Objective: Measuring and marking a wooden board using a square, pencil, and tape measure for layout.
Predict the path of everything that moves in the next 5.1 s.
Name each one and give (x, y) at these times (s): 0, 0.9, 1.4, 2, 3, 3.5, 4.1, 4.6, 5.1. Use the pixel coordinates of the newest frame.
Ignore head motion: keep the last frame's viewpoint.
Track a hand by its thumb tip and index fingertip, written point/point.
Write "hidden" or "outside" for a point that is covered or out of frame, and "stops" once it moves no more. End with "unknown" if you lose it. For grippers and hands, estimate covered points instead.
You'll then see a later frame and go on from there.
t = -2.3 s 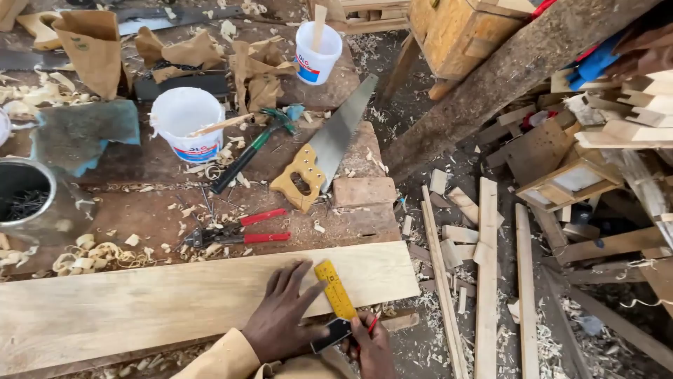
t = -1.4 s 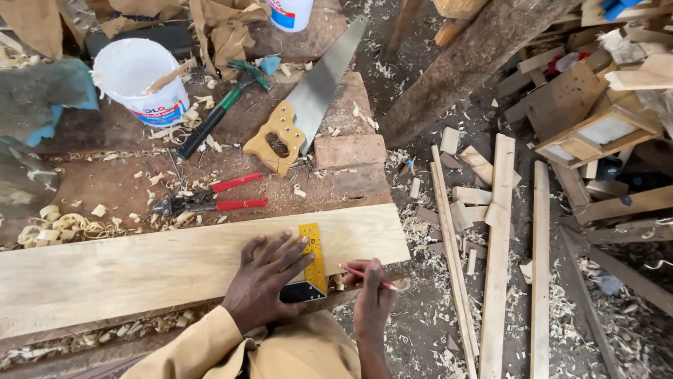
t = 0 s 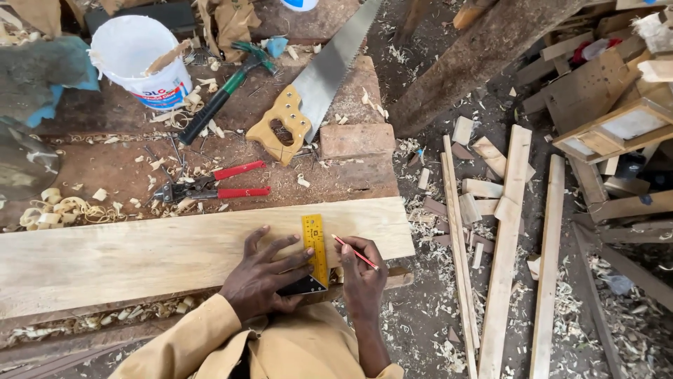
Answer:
long wide pale wooden board: (189, 258) (189, 258) (189, 258) (189, 258) (189, 258) (189, 258) (189, 258) (171, 252) (224, 299)
yellow and black try square: (316, 257) (316, 255) (309, 228) (314, 226) (311, 225) (311, 225) (362, 276) (438, 308) (393, 277)
red pencil: (355, 253) (351, 299) (369, 276) (360, 268) (347, 236) (346, 264) (358, 317) (430, 334) (396, 316)
left hand: (303, 292)/(312, 269) (292, 301)/(317, 268) (305, 208)/(297, 190) (313, 210)/(307, 188) (312, 206)/(304, 186) (307, 204)/(303, 188) (353, 284)/(335, 288) (285, 269)/(282, 212) (328, 297)/(329, 273)
right hand: (344, 247)/(342, 243) (338, 294)/(334, 297) (354, 273)/(352, 269) (345, 263)/(341, 259) (337, 230)/(331, 219) (332, 260)/(325, 275) (322, 311)/(344, 283) (407, 317)/(437, 309) (382, 319)/(396, 295)

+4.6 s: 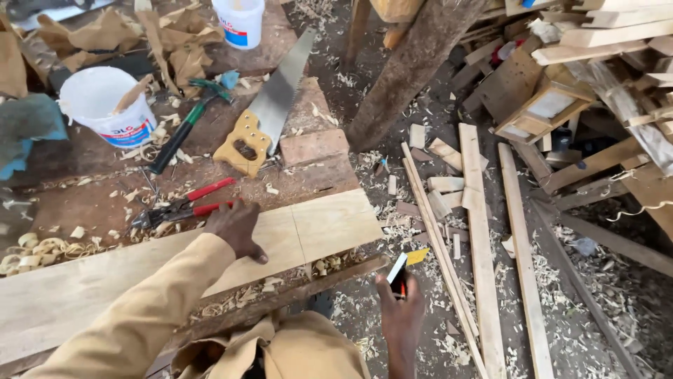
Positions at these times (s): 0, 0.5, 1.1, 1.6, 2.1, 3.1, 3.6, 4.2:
long wide pale wooden board: (153, 268) (217, 290) (234, 300) (234, 297) (241, 285) (239, 279) (230, 280) (195, 287)
yellow and black try square: (405, 264) (361, 251) (333, 260) (329, 243) (334, 244) (335, 243) stops
red pencil: (403, 288) (371, 281) (359, 291) (351, 281) (368, 280) (377, 261) (370, 258) (360, 257)
left hand: (265, 263)/(254, 213) (308, 278)/(304, 256) (311, 289)/(304, 272) (324, 287)/(326, 258) (328, 278)/(328, 257) (326, 280)/(325, 255) (319, 274)/(325, 255) (331, 276)/(325, 255)
right hand: (379, 277)/(406, 268) (359, 286)/(367, 263) (368, 309)/(351, 273) (353, 289)/(348, 263) (376, 308)/(361, 259) (366, 256)/(362, 257) (356, 253)/(352, 254) (355, 251)/(348, 247)

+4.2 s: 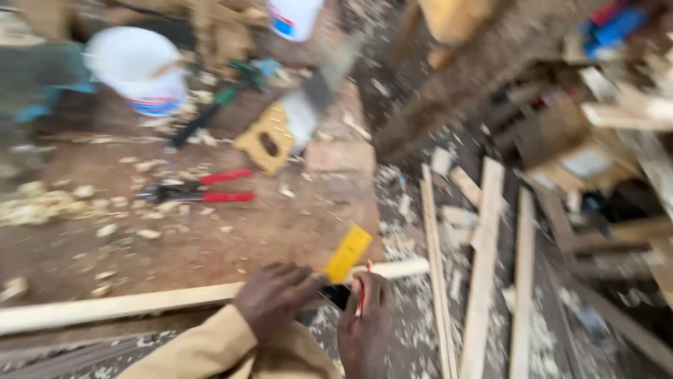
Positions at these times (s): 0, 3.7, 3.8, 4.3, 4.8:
long wide pale wooden board: (189, 298) (152, 283) (162, 270) (155, 259) (143, 264)
yellow and black try square: (343, 263) (218, 144) (218, 144) (218, 144) (239, 147)
red pencil: (363, 292) (384, 270) (377, 263) (346, 227) hidden
left hand: (328, 303)/(327, 280) (52, 287)/(45, 271) (60, 279)/(47, 247) (145, 303)/(122, 235) (152, 292)/(131, 245)
right hand: (360, 285)/(353, 277) (368, 252)/(379, 253) (355, 246)/(380, 242) (321, 216)/(341, 207) (269, 176)/(263, 168)

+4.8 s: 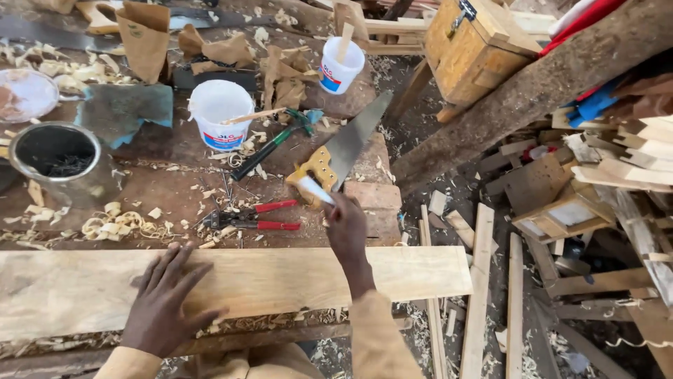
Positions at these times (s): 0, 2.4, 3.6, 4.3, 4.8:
long wide pale wooden board: (226, 284) hidden (268, 286) stops
yellow and black try square: (310, 186) (427, 276) (389, 292) stops
red pencil: hidden hidden (428, 336) (424, 305) (422, 292)
right hand: (332, 212)/(328, 206) (415, 299)/(414, 294) (426, 317)/(415, 306) (420, 295)/(407, 295) (415, 284)/(404, 291)

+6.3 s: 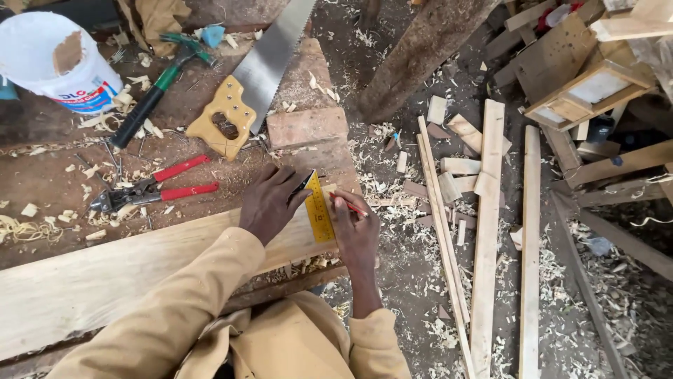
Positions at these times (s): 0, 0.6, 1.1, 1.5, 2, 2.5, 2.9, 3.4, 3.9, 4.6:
long wide pale wooden board: (153, 270) (153, 270) (153, 270) (160, 293) (172, 315) (170, 318) (194, 312) (195, 310) (188, 310) (179, 308)
yellow and black try square: (317, 206) (312, 212) (369, 247) (406, 248) (347, 248) (353, 251) (354, 250) (357, 248) (355, 246) (352, 240)
red pencil: (350, 205) (357, 255) (368, 291) (406, 299) (364, 312) (379, 312) (377, 314) (415, 305) (393, 279) (393, 259)
left hand: (314, 191)/(304, 177) (300, 198)/(294, 178) (302, 249)/(299, 219) (293, 267)/(281, 229) (303, 267)/(299, 259) (317, 286)/(334, 276) (310, 284)/(334, 276) (320, 278)/(339, 272) (316, 279)/(334, 271) (323, 277)/(333, 267)
right hand: (339, 201)/(335, 196) (344, 249)/(340, 241) (351, 283)/(361, 265) (384, 279)/(403, 263) (348, 291)/(357, 269) (343, 298)/(362, 268) (351, 298)/(364, 268) (403, 283)/(399, 270) (377, 275)/(374, 268) (377, 260)/(371, 254)

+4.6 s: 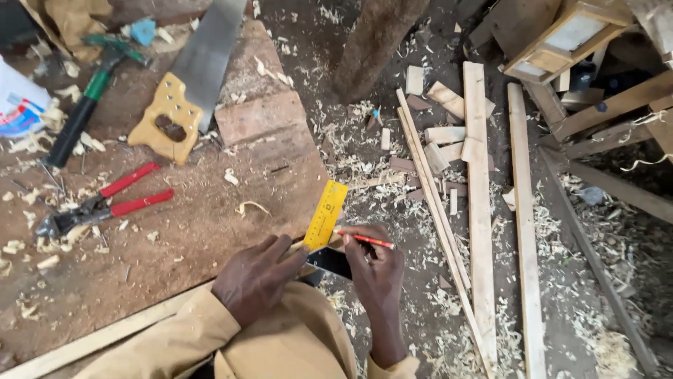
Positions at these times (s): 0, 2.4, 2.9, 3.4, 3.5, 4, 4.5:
long wide pale wooden board: (153, 318) outside outside outside outside outside outside
yellow and black try square: (324, 225) (102, 133) stops
red pencil: (366, 239) hidden hidden (136, 246) (106, 255) (88, 345) (239, 298)
yellow tape measure: hidden hidden hidden hidden outside (95, 364) outside

